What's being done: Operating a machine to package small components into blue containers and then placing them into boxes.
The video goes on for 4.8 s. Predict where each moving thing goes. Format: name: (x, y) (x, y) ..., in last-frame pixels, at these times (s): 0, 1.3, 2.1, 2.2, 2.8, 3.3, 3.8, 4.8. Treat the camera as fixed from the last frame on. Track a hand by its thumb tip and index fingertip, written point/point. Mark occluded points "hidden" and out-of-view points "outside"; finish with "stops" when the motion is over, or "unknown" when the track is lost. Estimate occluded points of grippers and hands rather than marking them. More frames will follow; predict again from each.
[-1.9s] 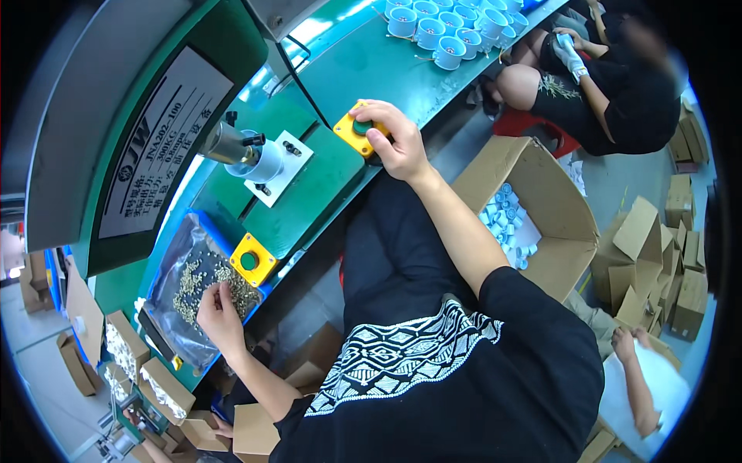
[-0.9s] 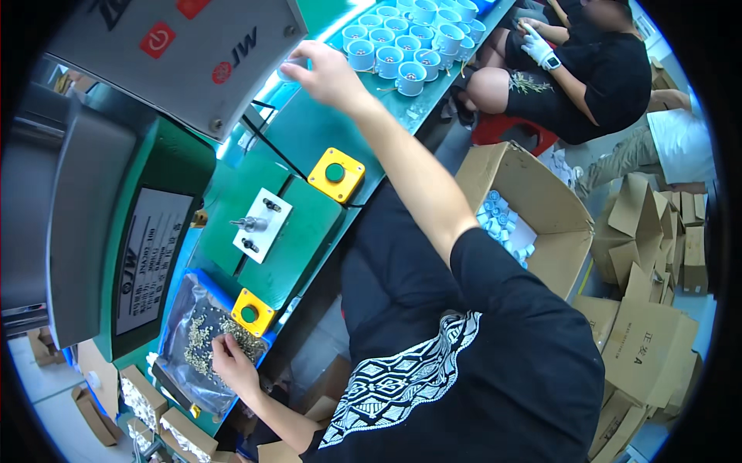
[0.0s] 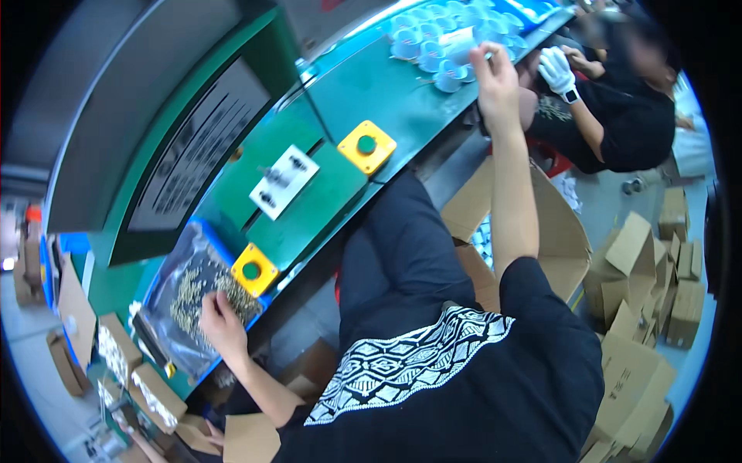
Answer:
light blue plastic cup with wire: (459, 45) (269, 168) stops
left hand: (220, 295)/(222, 298) (237, 290)/(234, 286) (229, 290)/(228, 287) (226, 287)/(225, 285) (232, 278)/(231, 277) (230, 219)/(222, 219) (246, 171)/(237, 169) (248, 276)/(236, 264)
right hand: (470, 50)/(467, 52) (330, 165)/(332, 137) (372, 150)/(367, 144) (367, 149)/(364, 143) (362, 150)/(360, 145) (376, 138)/(370, 133) (356, 146)/(353, 141) (366, 143)/(362, 148)

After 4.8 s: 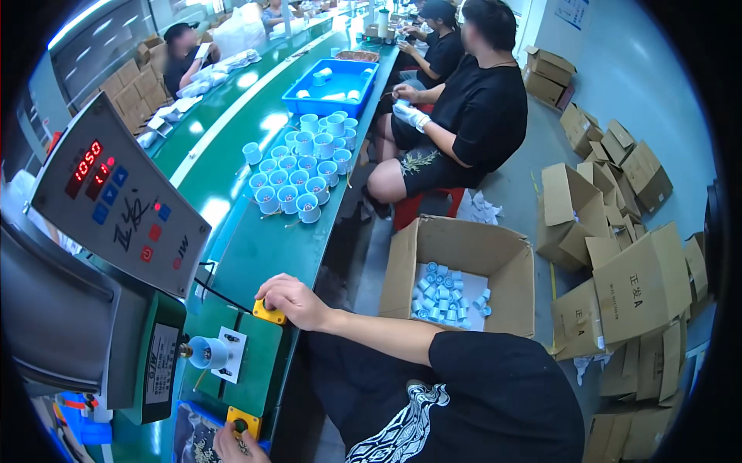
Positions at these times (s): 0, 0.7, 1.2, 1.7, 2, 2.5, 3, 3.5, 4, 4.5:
light blue plastic cup with wire: (209, 353) (209, 353) (209, 353) (206, 325) (220, 213) hidden hidden hidden hidden (223, 181)
light blue plastic cup with wire: hidden hidden hidden hidden hidden hidden (292, 169) (209, 351) stops
left hand: (241, 431)/(228, 426) (233, 436)/(221, 428) (236, 439)/(226, 433) (236, 436)/(228, 432) (238, 441)/(229, 438) (236, 445)/(231, 443) (242, 445)/(232, 442) (245, 444)/(240, 442) (232, 454)/(232, 448) (239, 446)/(234, 437)
right hand: (269, 301)/(270, 305) (364, 415)/(358, 423) (222, 346)/(205, 311) (219, 348)/(197, 297) (209, 236)/(214, 203) (231, 217)/(222, 197) (295, 184)/(302, 169) (218, 370)/(196, 331) (216, 370)/(193, 333) (268, 316)/(265, 308)

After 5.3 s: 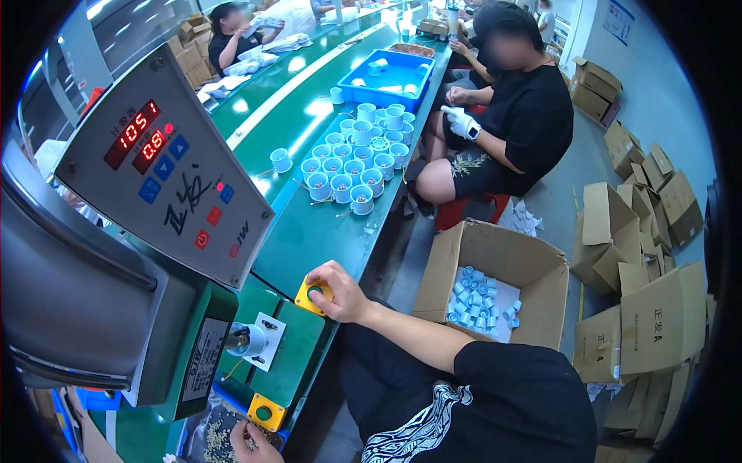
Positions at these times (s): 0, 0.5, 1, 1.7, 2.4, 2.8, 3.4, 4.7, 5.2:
left hand: (249, 424)/(246, 422) (246, 425)/(241, 423) (225, 364)/(220, 360) (250, 325)/(238, 308) (264, 420)/(255, 415) (244, 422)/(236, 416) (254, 428)/(247, 422) (255, 433)/(251, 429) (253, 437)/(249, 434)
right hand: (312, 292)/(311, 279) (318, 283)/(315, 273) (321, 277)/(318, 268) (329, 271)/(324, 265) (311, 298)/(309, 292) (314, 298)/(312, 291) (319, 294)/(314, 289) (246, 213)/(249, 203) (391, 118)/(394, 111)

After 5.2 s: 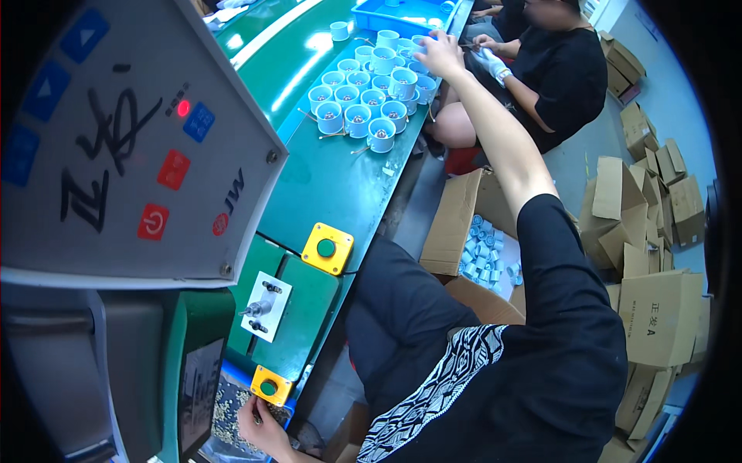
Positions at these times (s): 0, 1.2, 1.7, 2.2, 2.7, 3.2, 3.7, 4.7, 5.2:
light blue plastic cup with wire: hidden (431, 34) (254, 319) (238, 314) stops
left hand: (256, 403)/(251, 399) (253, 398)/(248, 395) (254, 396)/(249, 393) (252, 397)/(245, 393) (280, 388)/(277, 388) (272, 372)/(267, 370) (294, 371)/(276, 361) (298, 376)/(295, 375) (299, 375)/(295, 375)
right hand: (415, 49)/(418, 42) (434, 38)/(433, 36) (263, 332)/(253, 288) (250, 319)/(226, 283) (336, 245)/(328, 234) (302, 330)/(295, 325) (200, 440)/(187, 445) (205, 432)/(187, 440) (206, 431)/(190, 440)

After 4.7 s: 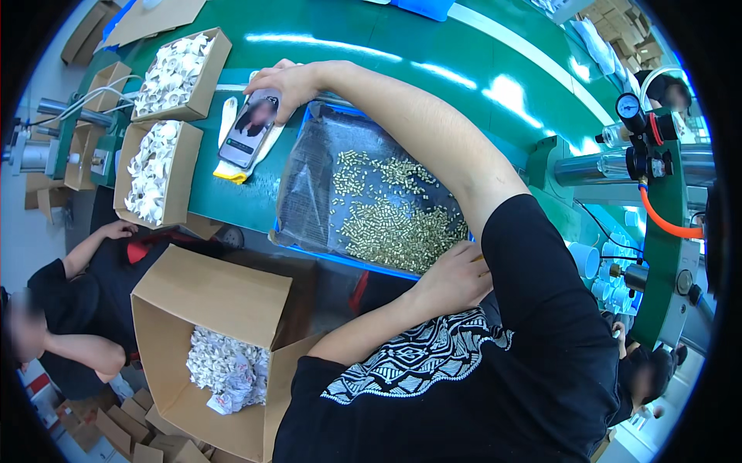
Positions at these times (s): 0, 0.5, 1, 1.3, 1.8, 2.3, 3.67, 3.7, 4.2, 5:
left hand: (489, 283)/(487, 278) (490, 284)/(486, 279) (488, 277)/(489, 270) (475, 270)/(480, 262) (563, 242)/(569, 229) (568, 237)/(569, 217) (558, 239)/(562, 227) (556, 233)/(561, 223) (475, 277)/(491, 269) (398, 197)/(381, 155)
right hand: (280, 125)/(244, 96) (280, 126)/(246, 101) (271, 100)/(252, 71) (442, 326)/(426, 330) (560, 274)/(566, 268) (560, 270)/(564, 262) (556, 271)/(562, 265) (556, 272)/(561, 265) (568, 288)/(568, 277) (575, 285)/(571, 277)

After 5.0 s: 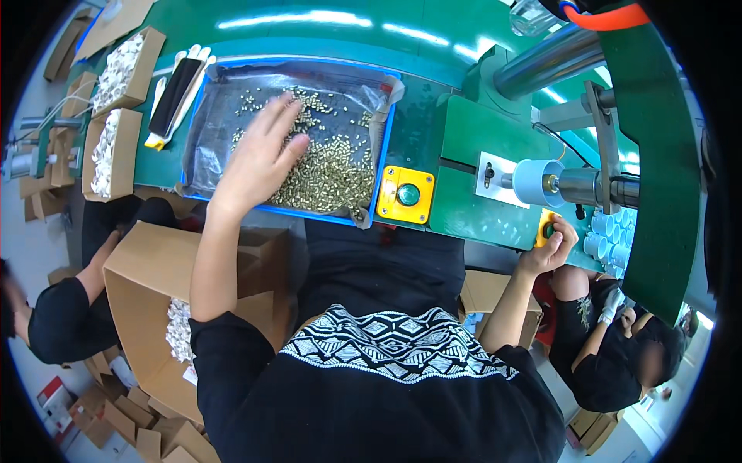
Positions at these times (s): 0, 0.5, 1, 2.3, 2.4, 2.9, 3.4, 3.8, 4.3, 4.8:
light blue plastic cup with wire: (537, 182) (537, 182) (542, 176) hidden hidden hidden hidden (613, 130) hidden hidden
light blue plastic cup with wire: hidden hidden hidden (655, 254) (655, 254) (655, 254) (649, 228) (543, 163) (523, 155) (523, 155)
light blue plastic cup with wire: hidden hidden hidden hidden hidden hidden (630, 236) (599, 213) (543, 179) (543, 179)
light blue plastic cup with wire: hidden hidden hidden (629, 267) (629, 267) (629, 267) (629, 267) (629, 267) (624, 264) (635, 230)
left hand: (301, 131)/(286, 95) (298, 128)/(277, 88) (335, 132)/(323, 93) (305, 115)/(304, 85) (304, 115)/(303, 84) (304, 110)/(299, 82) (307, 109)/(301, 82) (300, 106)/(297, 77) (301, 110)/(296, 82) unknown
right hand: (559, 232)/(554, 224) (557, 231)/(553, 224) (521, 194)/(547, 167) (595, 126)/(604, 119) (599, 139)/(609, 131) (626, 245)/(632, 238) (640, 237)/(643, 230) (556, 188)/(557, 177) (614, 253)/(621, 256) (632, 220)/(636, 218)

